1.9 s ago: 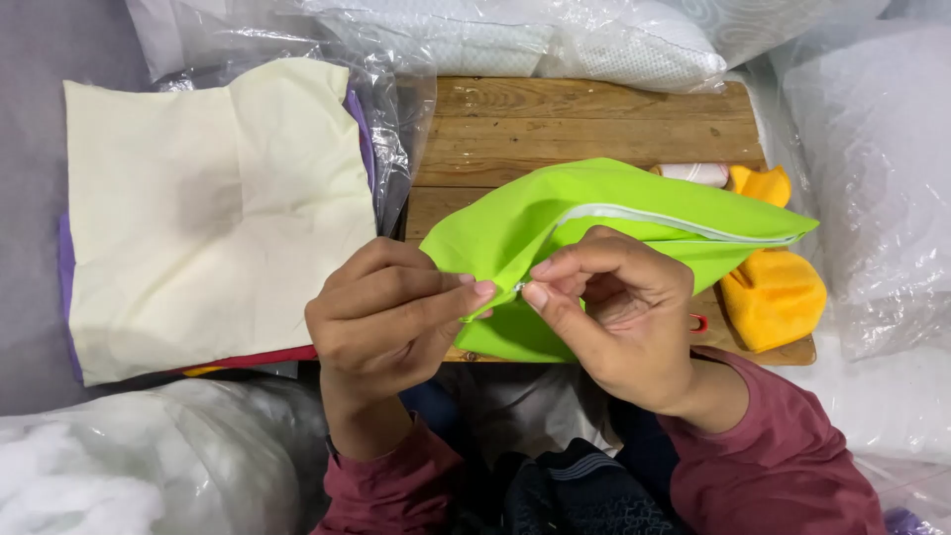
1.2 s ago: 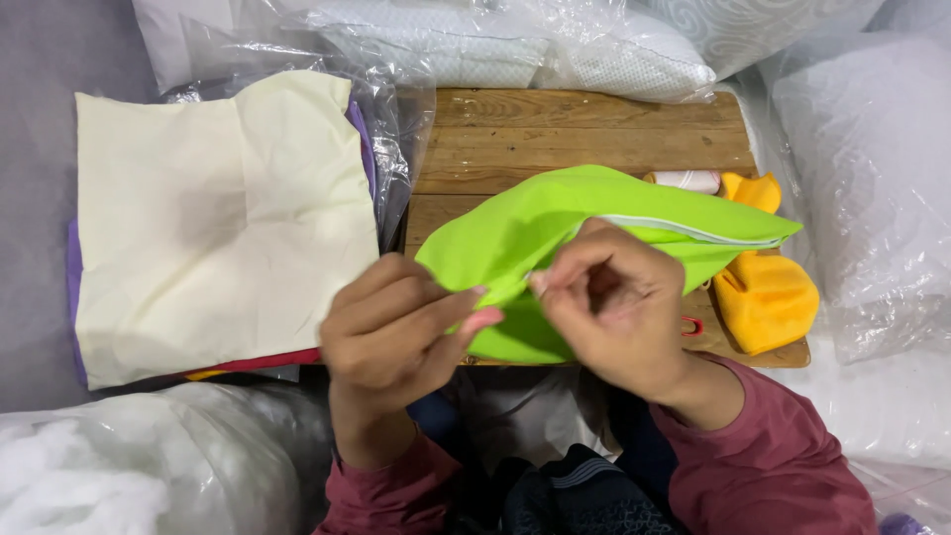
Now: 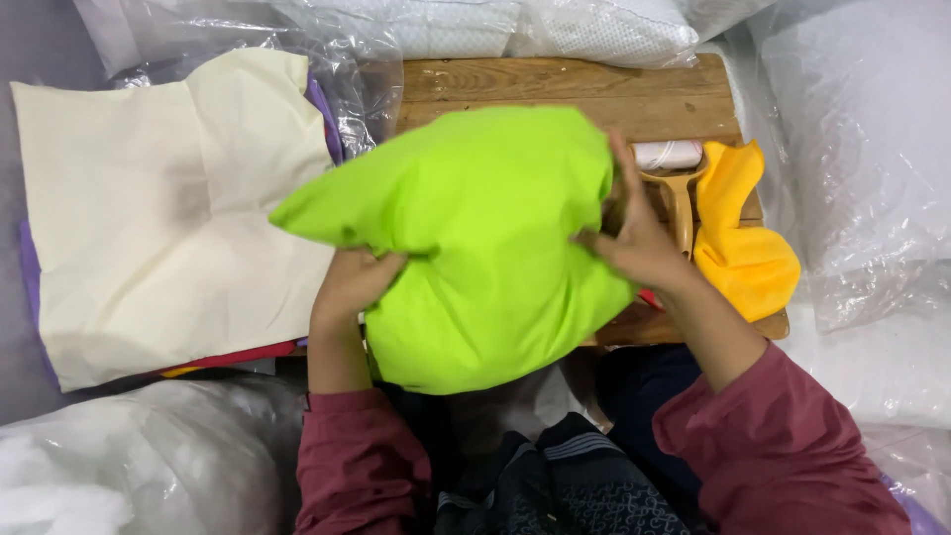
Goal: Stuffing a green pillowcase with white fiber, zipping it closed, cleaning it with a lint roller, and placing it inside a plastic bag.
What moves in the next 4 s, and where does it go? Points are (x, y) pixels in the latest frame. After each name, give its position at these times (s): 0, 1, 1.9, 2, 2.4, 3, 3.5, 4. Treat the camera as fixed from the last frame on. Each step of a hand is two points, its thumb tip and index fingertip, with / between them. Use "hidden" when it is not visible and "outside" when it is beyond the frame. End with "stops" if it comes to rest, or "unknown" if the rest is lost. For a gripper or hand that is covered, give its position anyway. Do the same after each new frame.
lime green zippered pillow: (483, 245) (499, 235) (515, 230) (519, 227) (527, 249) (516, 239) (526, 230) (549, 242)
left hand: (350, 185)/(344, 158) (475, 218)/(443, 203) (409, 210)/(383, 198) (414, 230)/(381, 188) (438, 237)/(385, 198) (425, 148)/(454, 162) (425, 172)/(439, 171) (525, 246)/(476, 216)
right hand: (570, 235)/(615, 132) (522, 236)/(546, 222) (608, 174)/(600, 177) (642, 181)/(632, 170) (656, 146)/(627, 149) (539, 197)/(567, 186) (608, 163)/(625, 163) (563, 223)/(596, 178)

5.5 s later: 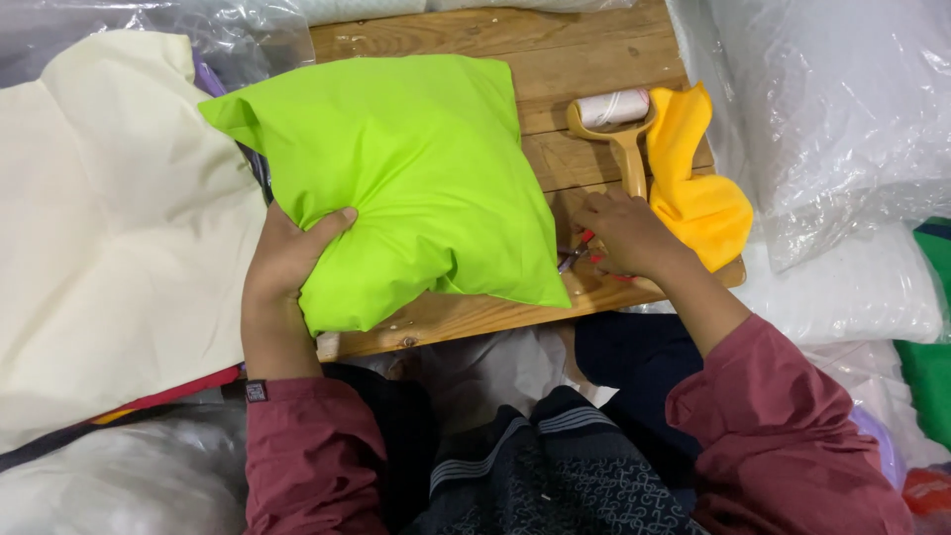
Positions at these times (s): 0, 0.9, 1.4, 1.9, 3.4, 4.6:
lime green zippered pillow: (404, 186) (450, 187) (455, 166) (461, 199) (449, 194) (445, 199)
red-handled scissors: (587, 250) (635, 234) stops
left hand: (363, 205)/(308, 174) (437, 216)/(390, 189) (360, 205)/(348, 165) (338, 194)/(345, 199) (473, 207)/(452, 164) (420, 188)/(381, 147)
right hand: (600, 273)/(579, 229) (510, 192)/(559, 156) (555, 161)/(559, 119) (555, 179)/(543, 152) (468, 208)/(447, 162) (472, 153)/(469, 104)

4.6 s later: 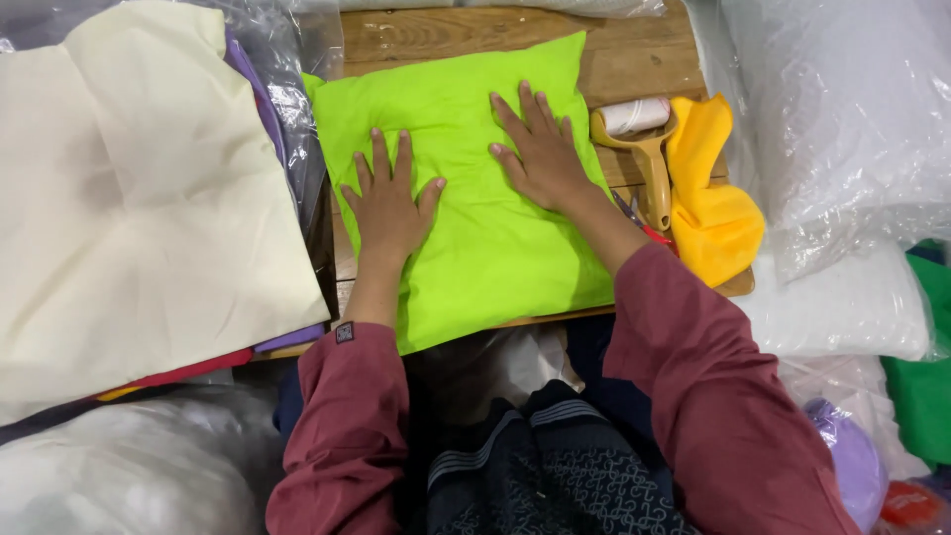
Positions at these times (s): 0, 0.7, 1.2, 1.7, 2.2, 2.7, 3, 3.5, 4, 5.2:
lime green zippered pillow: (464, 190) (472, 189) (472, 189) (472, 189) (472, 189) (472, 189) (453, 176) (440, 146) (446, 153) (446, 153)
lint roller with yellow handle: (637, 137) (636, 127) (585, 55) (370, 139) (322, 109) (468, 206) (397, 133) (377, 146) (366, 186) (487, 161)
left hand: (440, 177)/(403, 133) (538, 249)/(510, 175) (508, 244)/(476, 200) (505, 264)/(477, 226) (498, 261)/(476, 223) (514, 270)/(479, 235) (490, 258)/(461, 224) (489, 274)/(476, 227) (515, 280)/(505, 252) (481, 239)/(428, 174)
right hand: (495, 145)/(495, 96) (628, 181)/(659, 144) (610, 115)/(617, 66) (406, 164)/(403, 147) (366, 132)/(366, 114) (496, 238)/(495, 208) (424, 164)/(425, 139) (397, 180)/(401, 150) (405, 214)/(404, 190) (520, 207)/(515, 170)

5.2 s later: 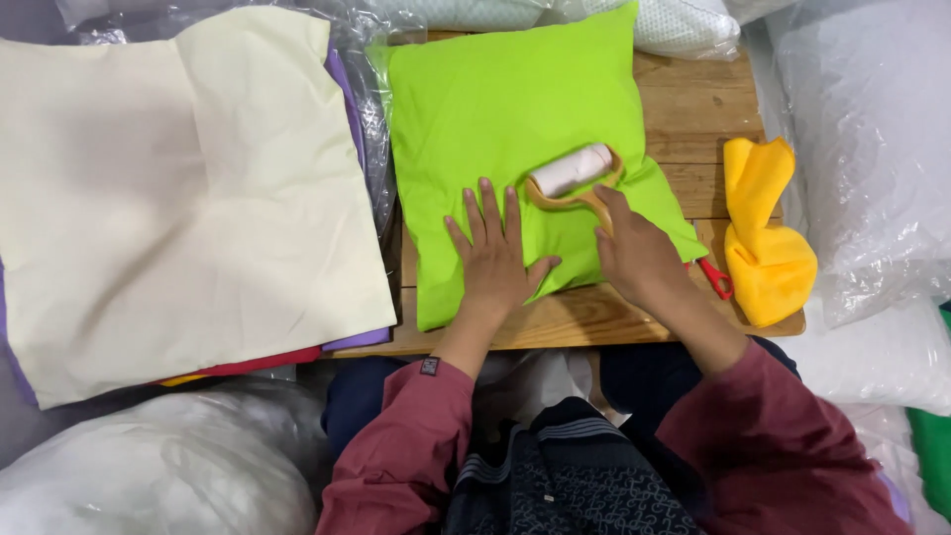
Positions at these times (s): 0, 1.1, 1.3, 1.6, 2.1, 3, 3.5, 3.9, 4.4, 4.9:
lint roller with yellow handle: (578, 186) (618, 276) (621, 222) (586, 133) (594, 120) (605, 77) (635, 211) (632, 270) (511, 97) (571, 194)
left hand: (555, 259)/(509, 193) (598, 315)/(564, 184) (594, 280)/(557, 192) (592, 276)/(553, 202) (590, 271)/(549, 196) (583, 282)/(550, 199) (583, 281)/(545, 197) (577, 290)/(523, 195) (580, 281)/(514, 193) (571, 279)/(501, 192)
right hand: (602, 232)/(596, 196) (638, 321)/(637, 286) (636, 264)/(636, 229) (595, 163)/(596, 139) (614, 146)/(619, 106) (616, 102)/(621, 83) (662, 236)/(658, 206) (653, 311)/(651, 278) (529, 124)/(525, 100) (593, 231)/(589, 205)

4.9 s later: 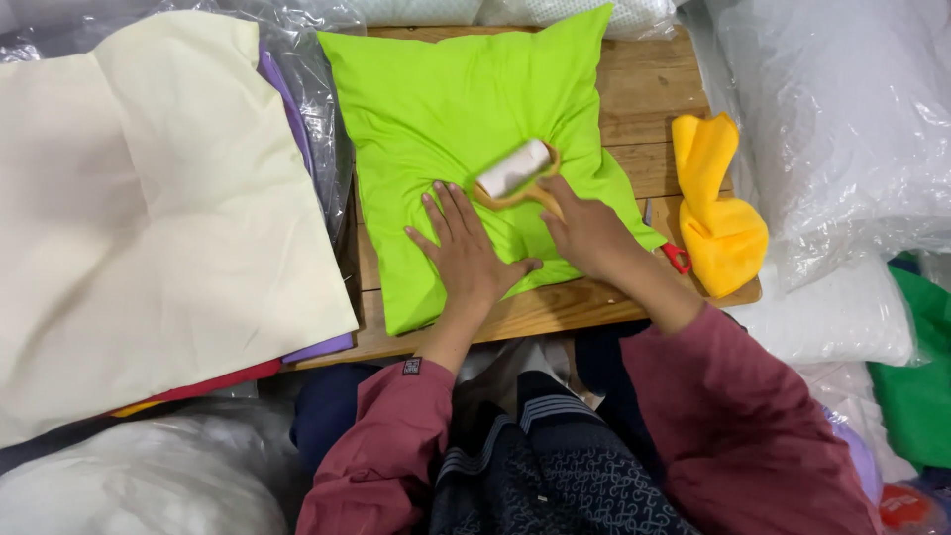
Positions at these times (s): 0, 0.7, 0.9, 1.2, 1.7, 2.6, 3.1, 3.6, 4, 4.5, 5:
lime green zippered pillow: (478, 166) (478, 166) (478, 166) (478, 166) (478, 166) (501, 160) (549, 206) (501, 169) (484, 181) stops
lint roller with yellow handle: (522, 183) (479, 127) (438, 75) (465, 107) (589, 250) (593, 200) (839, 112) outside (586, 110) (469, 168) (371, 99)
left hand: (532, 267)/(453, 186) (537, 276)/(464, 187) (541, 275)/(462, 186) (543, 273)/(461, 189) (534, 286)/(469, 198) (406, 267)/(423, 243) (361, 243)/(352, 221) (341, 98)/(256, 61) (486, 237)/(427, 188) (503, 263)/(433, 201) (504, 252)/(430, 203)
right hand: (546, 217)/(541, 191) (498, 153)/(494, 126) (457, 99)/(453, 78) (487, 134)/(483, 105) (619, 284)/(613, 254) (623, 247)/(630, 231) (736, 190)/(775, 194) (669, 1)/outside (603, 160)/(620, 123) (492, 193)/(479, 170) (390, 124)/(379, 102)

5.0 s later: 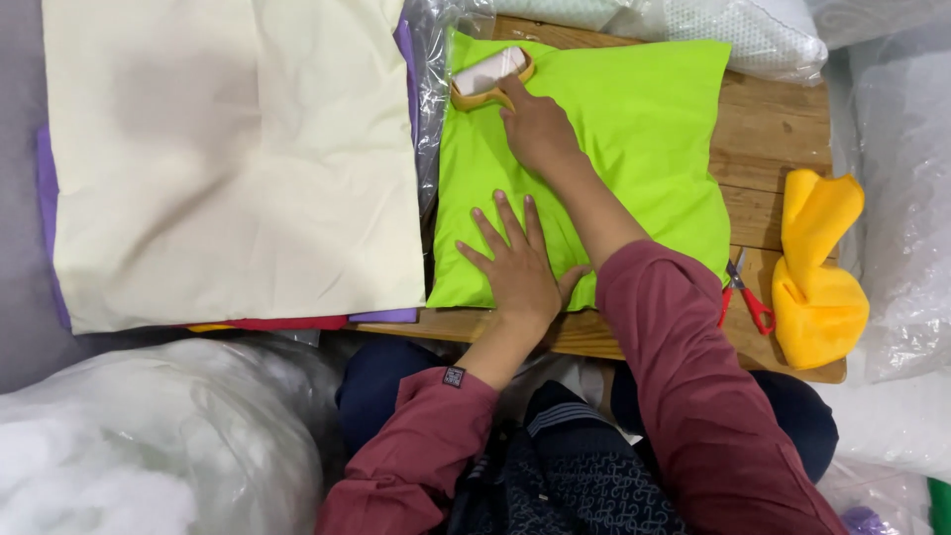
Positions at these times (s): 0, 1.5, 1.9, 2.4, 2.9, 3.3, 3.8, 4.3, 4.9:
lint roller with yellow handle: (495, 86) (580, 236) (634, 239) (575, 89) (673, 292) (663, 241) (619, 83) (730, 296) (696, 138)
left hand: (588, 268)/(527, 201) (555, 313)/(485, 214) (623, 289)/(574, 195) (616, 293)/(556, 201) (616, 302)/(553, 207) (624, 315)/(602, 217) (626, 304)/(586, 208) (644, 307)/(603, 200) (651, 301)/(642, 228)
right hand: (507, 115)/(501, 91) (598, 272)/(593, 245) (654, 271)/(649, 248) (585, 110)/(588, 95) (693, 327)/(690, 301) (684, 269)/(678, 249) (629, 102)/(630, 93) (759, 330)/(752, 296) (713, 160)/(711, 144)

